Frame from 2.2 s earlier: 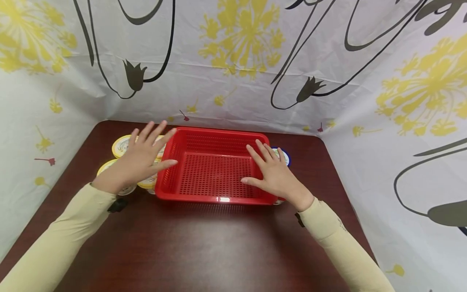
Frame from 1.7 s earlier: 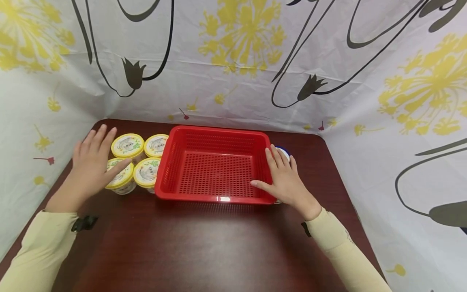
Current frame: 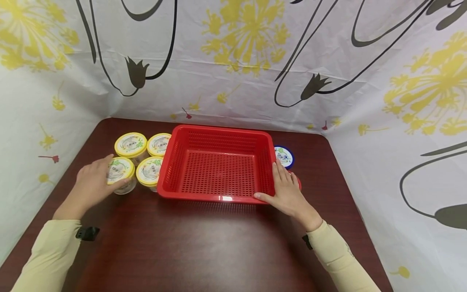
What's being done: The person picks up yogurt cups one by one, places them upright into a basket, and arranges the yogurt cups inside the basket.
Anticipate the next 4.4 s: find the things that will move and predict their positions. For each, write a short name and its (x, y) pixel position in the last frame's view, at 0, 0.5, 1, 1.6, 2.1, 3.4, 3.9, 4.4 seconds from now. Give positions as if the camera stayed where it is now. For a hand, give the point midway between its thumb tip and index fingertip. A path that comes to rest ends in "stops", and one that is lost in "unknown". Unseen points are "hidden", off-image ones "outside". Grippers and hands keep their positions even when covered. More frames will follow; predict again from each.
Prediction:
yellow-lidded yogurt cup: (120, 174) (117, 175) (115, 165) (131, 146) (152, 136) (187, 136) (191, 141) (192, 148)
left hand: (125, 167) (123, 168) (123, 157) (138, 138) (160, 128) (194, 132) (198, 138) (200, 144)

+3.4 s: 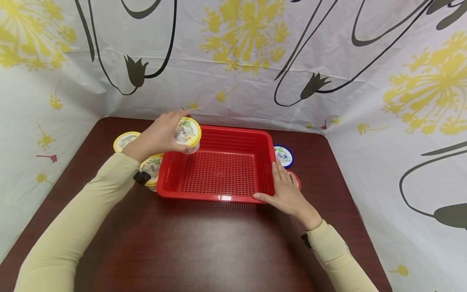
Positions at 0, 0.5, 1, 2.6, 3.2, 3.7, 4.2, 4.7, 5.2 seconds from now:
yellow-lidded yogurt cup: (187, 135) (191, 141) (192, 147) stops
left hand: (194, 132) (198, 138) (200, 143) (202, 144) (203, 143) (199, 133) (182, 120) (158, 128) (153, 152)

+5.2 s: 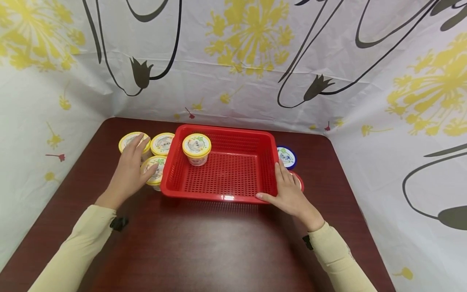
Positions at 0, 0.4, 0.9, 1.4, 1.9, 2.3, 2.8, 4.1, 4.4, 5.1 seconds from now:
yellow-lidded yogurt cup: (155, 173) (155, 173) (155, 173) (156, 172) (153, 173) (148, 172) (141, 169) (172, 140) (182, 138) (208, 136)
left hand: (158, 152) (161, 163) (162, 169) (162, 171) (158, 169) (150, 166) (144, 160) (175, 134) (186, 132) (212, 131)

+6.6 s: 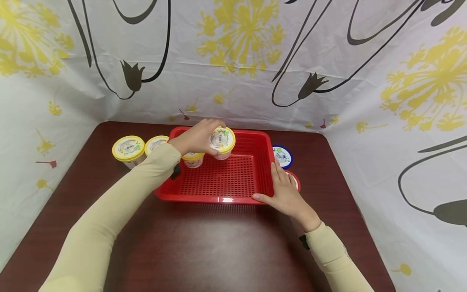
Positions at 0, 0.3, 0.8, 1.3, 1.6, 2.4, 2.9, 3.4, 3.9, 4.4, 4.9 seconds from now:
yellow-lidded yogurt cup: (222, 143) (222, 146) (222, 149) (222, 151) stops
left hand: (227, 141) (228, 143) (228, 146) (229, 148) (229, 148) (228, 149) (228, 149) (228, 148) (222, 138) (209, 129) (192, 123)

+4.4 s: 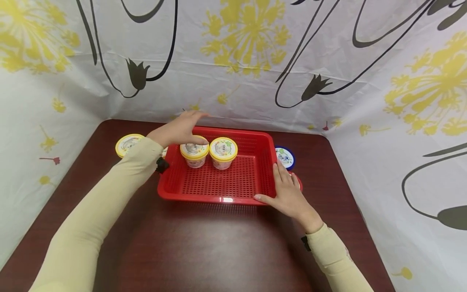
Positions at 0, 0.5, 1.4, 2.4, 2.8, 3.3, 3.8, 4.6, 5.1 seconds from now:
left hand: (212, 129) (196, 122) (150, 124) (140, 143) (139, 142) (137, 142) (133, 142) (125, 133) (132, 127)

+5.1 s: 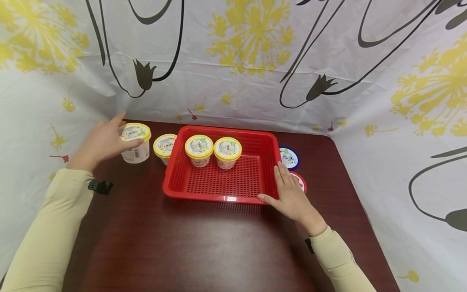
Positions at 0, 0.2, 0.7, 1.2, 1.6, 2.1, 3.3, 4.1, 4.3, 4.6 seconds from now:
yellow-lidded yogurt cup: (135, 142) (139, 140) (155, 136) (172, 137) (183, 141) (190, 149) (195, 169) (195, 174) stops
left hand: (139, 126) (144, 124) (162, 122) (180, 124) (191, 132) (199, 142) (207, 165) (206, 170) stops

